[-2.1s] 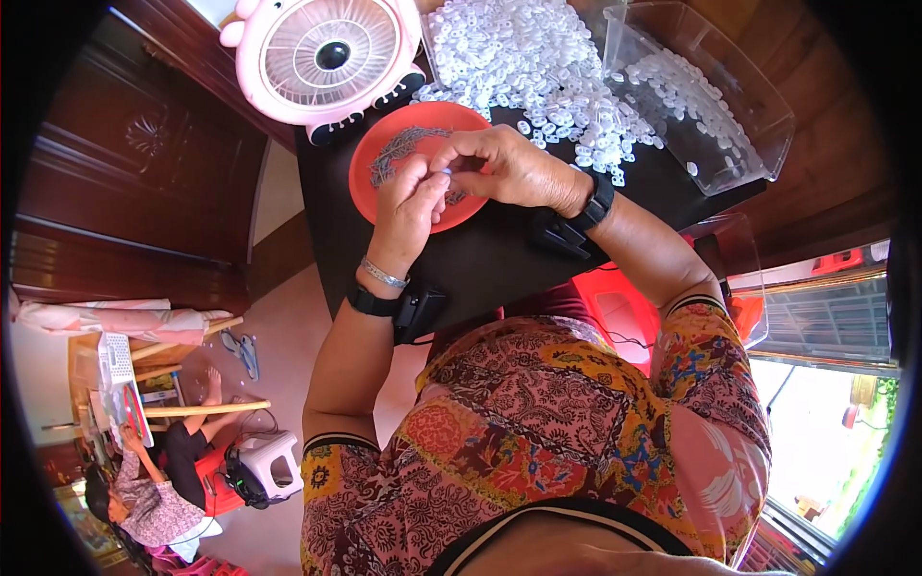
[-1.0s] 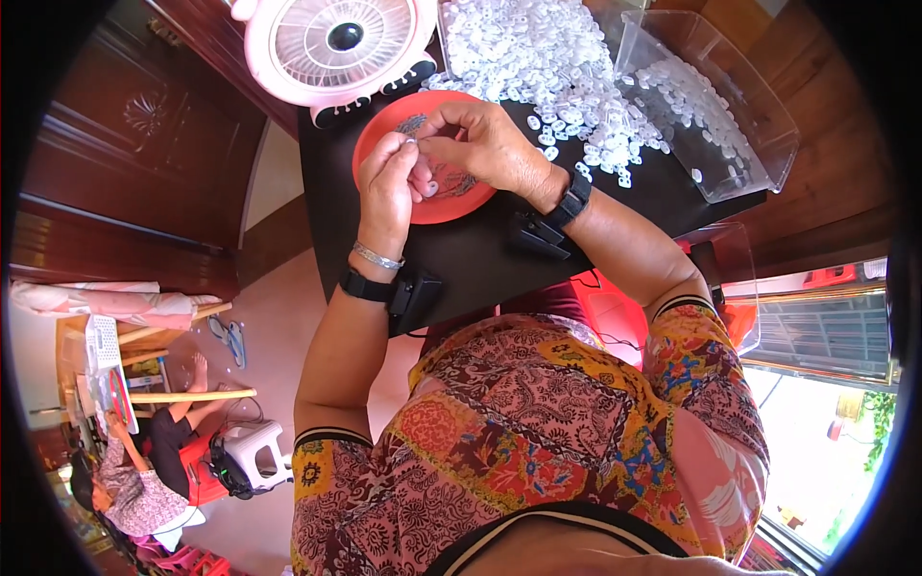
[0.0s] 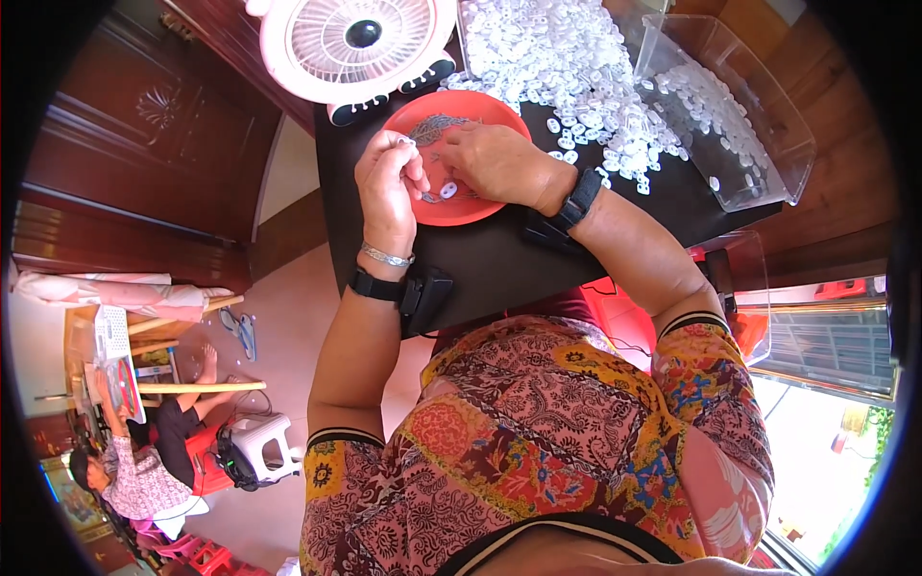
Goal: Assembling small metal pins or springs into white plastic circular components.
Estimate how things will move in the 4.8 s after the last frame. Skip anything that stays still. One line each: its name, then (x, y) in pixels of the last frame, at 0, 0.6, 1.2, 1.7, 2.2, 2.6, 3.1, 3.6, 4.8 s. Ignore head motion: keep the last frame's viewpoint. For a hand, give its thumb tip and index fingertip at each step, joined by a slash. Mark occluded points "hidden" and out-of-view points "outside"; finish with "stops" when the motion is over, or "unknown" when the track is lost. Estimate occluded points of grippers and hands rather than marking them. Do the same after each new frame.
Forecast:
white oval plastic piece: (408, 141) (430, 145) (435, 150) (441, 153) (441, 152) (440, 152) (442, 155) (445, 155) (411, 142)
left hand: (405, 144)/(412, 152) (429, 146)/(435, 157) (430, 150)/(442, 154) (438, 154)/(447, 164) (436, 153)/(446, 163) (437, 154)/(447, 163) (438, 157)/(446, 168) (441, 156)/(448, 169) (407, 143)/(417, 151)
right hand: (459, 174)/(455, 164) (457, 140)/(459, 133) (445, 139)/(442, 146) (448, 126)/(453, 140) (448, 129)/(466, 149) (449, 134)/(452, 147) (445, 141)/(452, 153) (446, 140)/(455, 156) (455, 193)/(448, 187)

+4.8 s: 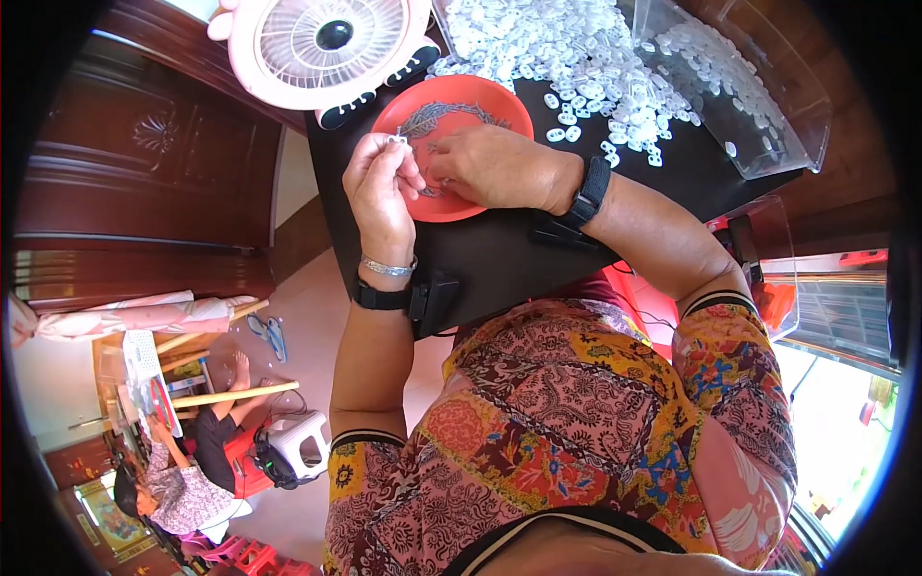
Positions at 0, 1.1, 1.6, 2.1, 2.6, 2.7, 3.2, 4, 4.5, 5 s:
white oval plastic piece: (398, 140) (426, 147) (428, 147) (431, 148) (434, 151) stops
white oval plastic piece: hidden hidden (433, 129) (436, 133) (428, 141) (435, 153) stops
left hand: (393, 142)/(405, 148) (419, 148)/(426, 164) (424, 149)/(431, 169) (427, 151)/(435, 168) (423, 147)/(437, 162) (417, 147)/(435, 162) (408, 147)/(428, 153) (415, 148)/(433, 159) (419, 148)/(435, 159) (412, 153)/(428, 169)

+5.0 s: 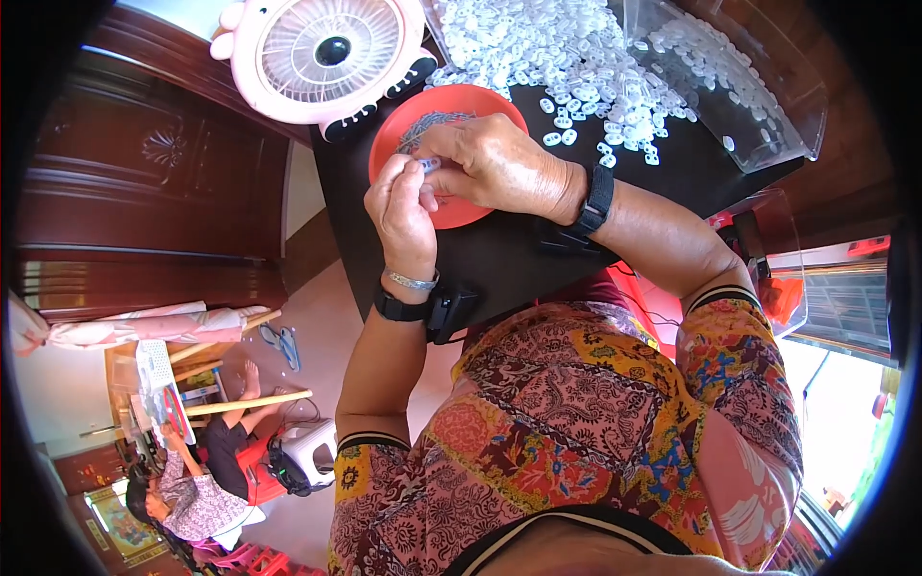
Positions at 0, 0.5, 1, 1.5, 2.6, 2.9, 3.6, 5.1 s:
white oval plastic piece: (428, 164) (426, 162) (424, 153) outside hidden hidden hidden hidden
white oval plastic piece: (429, 163) (427, 161) (426, 152) outside hidden hidden hidden hidden
left hand: (411, 162)/(427, 177) (409, 160)/(426, 175) (400, 158)/(423, 170) (397, 137)/(415, 154) (411, 145)/(427, 161) (414, 142)/(431, 159) (415, 143)/(430, 155) (393, 145)/(408, 156)

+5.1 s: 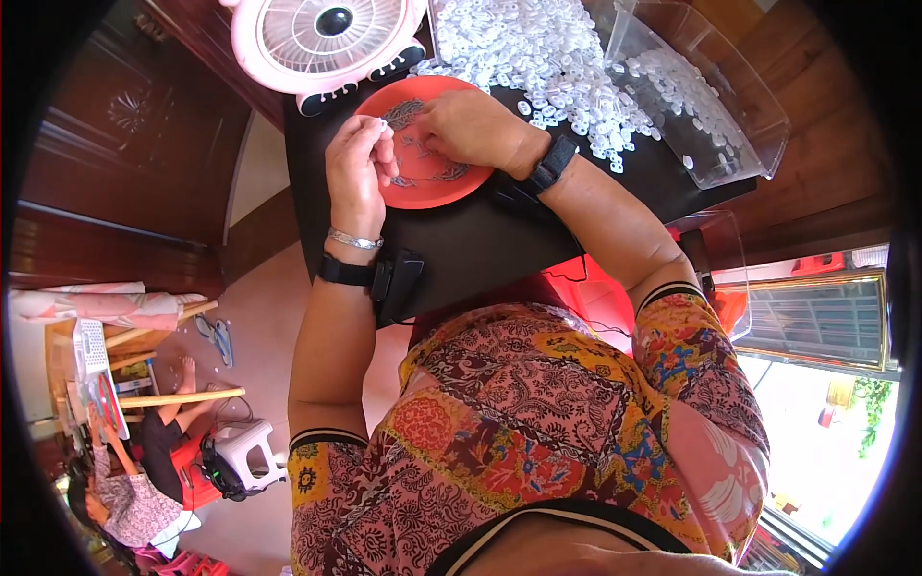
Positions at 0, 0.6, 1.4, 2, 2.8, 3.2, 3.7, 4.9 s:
white oval plastic piece: (382, 125) (399, 124) stops
left hand: (375, 121)/(387, 134) (397, 127)/(404, 141) stops
right hand: (433, 141)/(433, 135) (429, 124)/(430, 122) (404, 111)/(405, 126) (406, 111)/(409, 124) (410, 95)/(425, 117) (508, 78)/(515, 74) (524, 106)/(525, 100) (422, 110)/(412, 108)

